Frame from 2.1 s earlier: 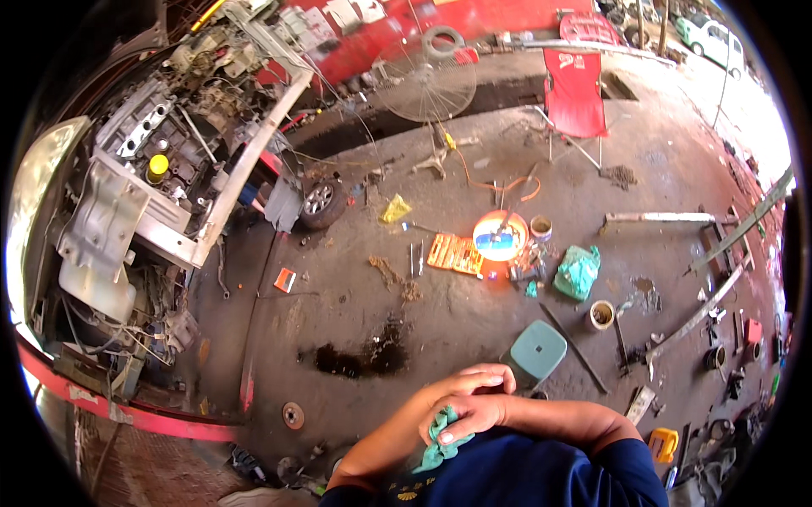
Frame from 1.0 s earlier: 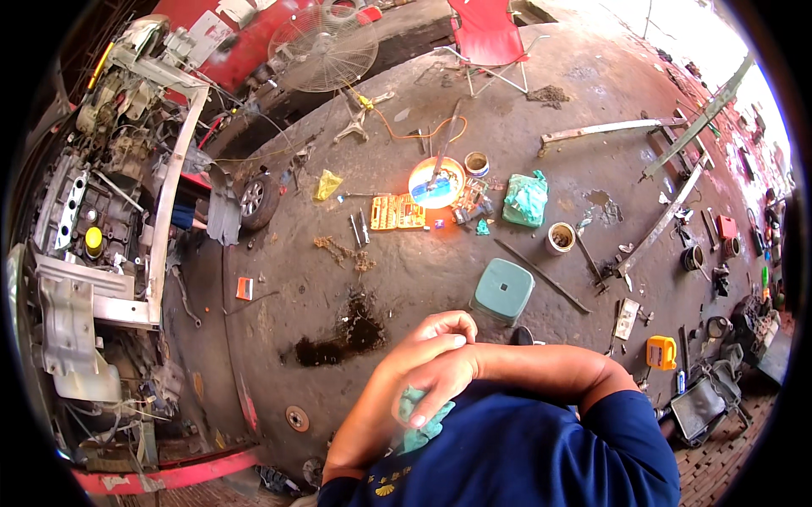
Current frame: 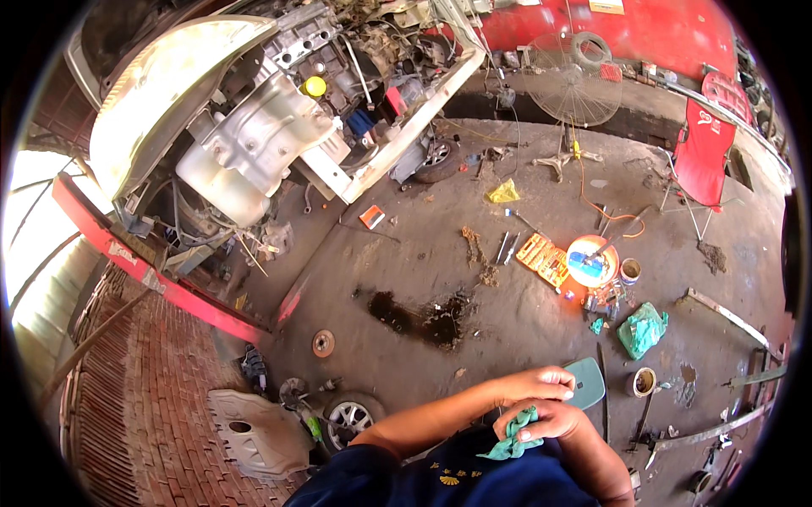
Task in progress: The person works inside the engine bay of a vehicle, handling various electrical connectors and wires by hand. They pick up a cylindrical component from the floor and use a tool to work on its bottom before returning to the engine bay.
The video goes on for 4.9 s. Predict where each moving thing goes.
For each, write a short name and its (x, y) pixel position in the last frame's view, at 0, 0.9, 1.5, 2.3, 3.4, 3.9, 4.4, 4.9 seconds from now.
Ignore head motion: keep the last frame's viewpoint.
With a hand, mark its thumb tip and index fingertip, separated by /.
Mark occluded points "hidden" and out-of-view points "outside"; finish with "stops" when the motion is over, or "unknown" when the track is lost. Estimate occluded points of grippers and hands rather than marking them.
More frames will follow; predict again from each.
green cloth rag: (514, 436) (615, 419) (605, 446) (591, 439) (443, 150) (392, 115) (369, 111) hidden
left hand: (570, 397)/(562, 400) (464, 395)/(456, 398) (433, 412)/(426, 414) (407, 407)/(403, 412) (446, 147)/(445, 146) (390, 120)/(389, 110) (370, 114)/(363, 112) (396, 120)/(392, 117)
right hand: (516, 442)/(499, 442) (628, 401)/(618, 414) (603, 436)/(601, 447) (592, 422)/(596, 428) (480, 141)/(467, 129) (486, 98)/(483, 98) (432, 91)/(428, 88) (419, 97)/(416, 98)

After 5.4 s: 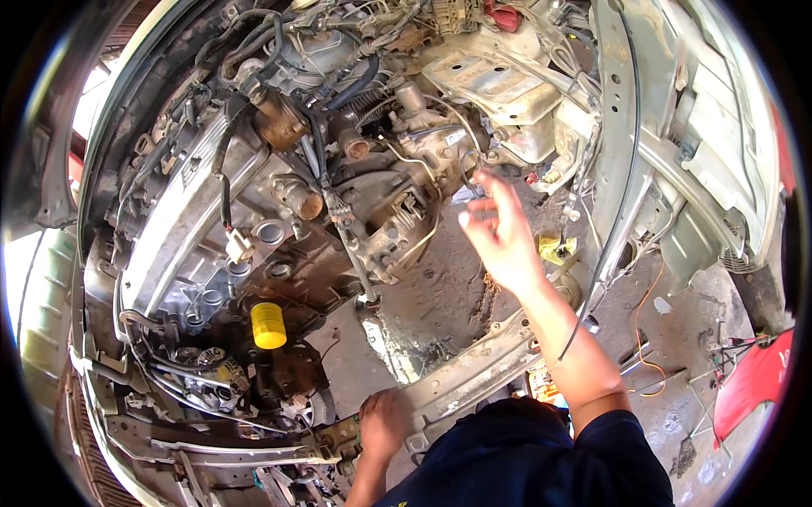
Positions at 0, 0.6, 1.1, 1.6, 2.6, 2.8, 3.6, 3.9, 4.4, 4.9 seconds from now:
thin metal linkage cable with end fitting: (462, 122) (447, 108) (403, 125) (414, 174) (424, 181) (419, 176) (426, 187) (442, 164) (470, 122) (462, 129)
right hand: (462, 218)/(477, 178) (460, 160)/(468, 132) (425, 153)/(436, 154) (457, 220)/(448, 195) (453, 242)/(451, 212) (443, 241)/(438, 217) (457, 182)/(454, 175) (472, 159)/(468, 163) (446, 155)/(445, 158) (443, 169)/(441, 169)

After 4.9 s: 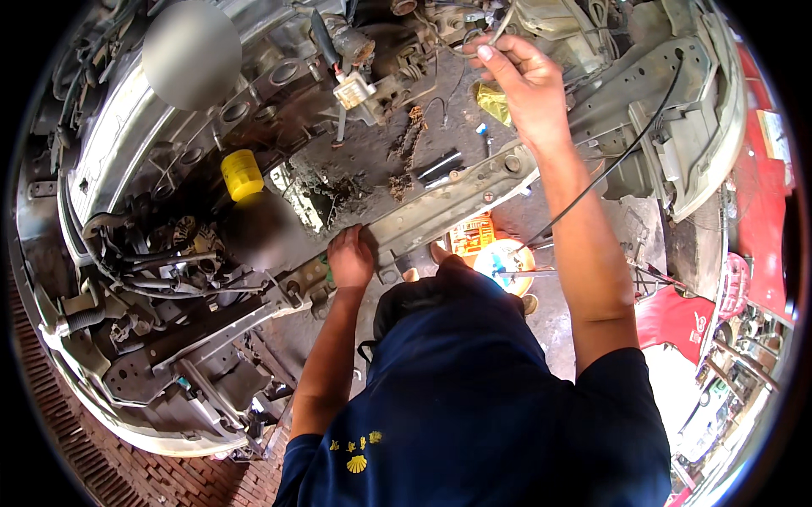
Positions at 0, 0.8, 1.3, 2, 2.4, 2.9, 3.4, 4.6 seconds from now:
green cloth rag: (329, 269) (396, 240) (398, 142) hidden hidden outside hidden hidden
thin metal linkage cable with end fitting: (504, 24) (496, 69) (494, 112) (485, 79) (450, 8) outside (402, 15) hidden
left hand: (360, 242)/(359, 227) (393, 217)/(397, 196) (475, 117)/(476, 85) (518, 55)/(511, 31) outside outside unknown
right hand: (482, 50)/(475, 48) (490, 72)/(481, 67) (487, 124)/(486, 103) (517, 151)/(529, 108) (460, 22)/outside (444, 19)/(438, 14) (411, 22)/(401, 18) outside

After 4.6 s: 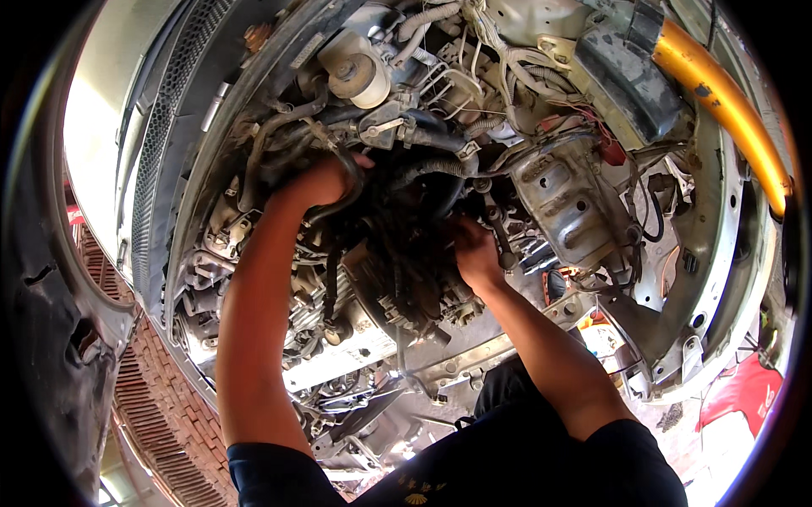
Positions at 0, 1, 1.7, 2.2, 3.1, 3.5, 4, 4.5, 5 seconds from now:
left hand: (351, 176)/(366, 165) (369, 193)/(374, 188) (370, 190)/(379, 185) (360, 164)/(363, 166) (322, 199)/(320, 186) (322, 198)/(321, 184) (312, 202)/(312, 201) (324, 185)/(335, 168) (324, 192)/(329, 188)
right hand: (453, 230)/(445, 222) (447, 232)/(438, 229) (452, 233)/(452, 221) (459, 247)/(458, 238) (435, 246)/(434, 242) (429, 237)/(421, 241) (441, 227)/(430, 240) (450, 221)/(438, 230) (449, 215)/(427, 226)

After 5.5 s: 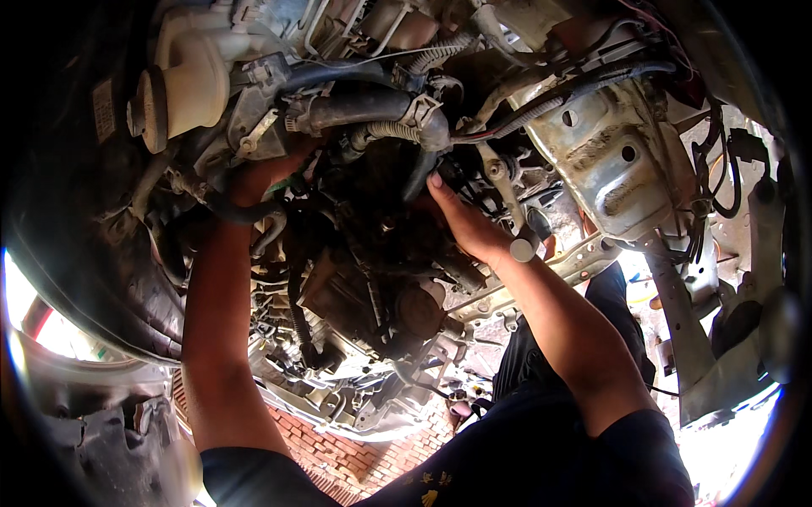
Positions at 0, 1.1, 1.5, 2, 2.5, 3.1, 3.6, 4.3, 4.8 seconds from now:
green cloth rag: (279, 185) (294, 174) (289, 175) (288, 180) (291, 186) (280, 186) (273, 188) (279, 184) (223, 351)
left hand: (320, 128)/(318, 110) (320, 136)/(322, 126) (329, 139)/(329, 126) (320, 152)/(322, 145) (320, 154)/(314, 154) (324, 152)/(317, 152) (316, 158)/(316, 152) (302, 146)/(308, 131) (257, 374)/(251, 365)
right hand: (434, 174)/(426, 174) (438, 168)/(428, 162) (450, 172)/(446, 162) (451, 169)/(436, 167) (434, 170)/(419, 175) (446, 184)/(442, 187) (444, 199)/(444, 208) (468, 251)/(470, 204) (482, 373)/(472, 334)

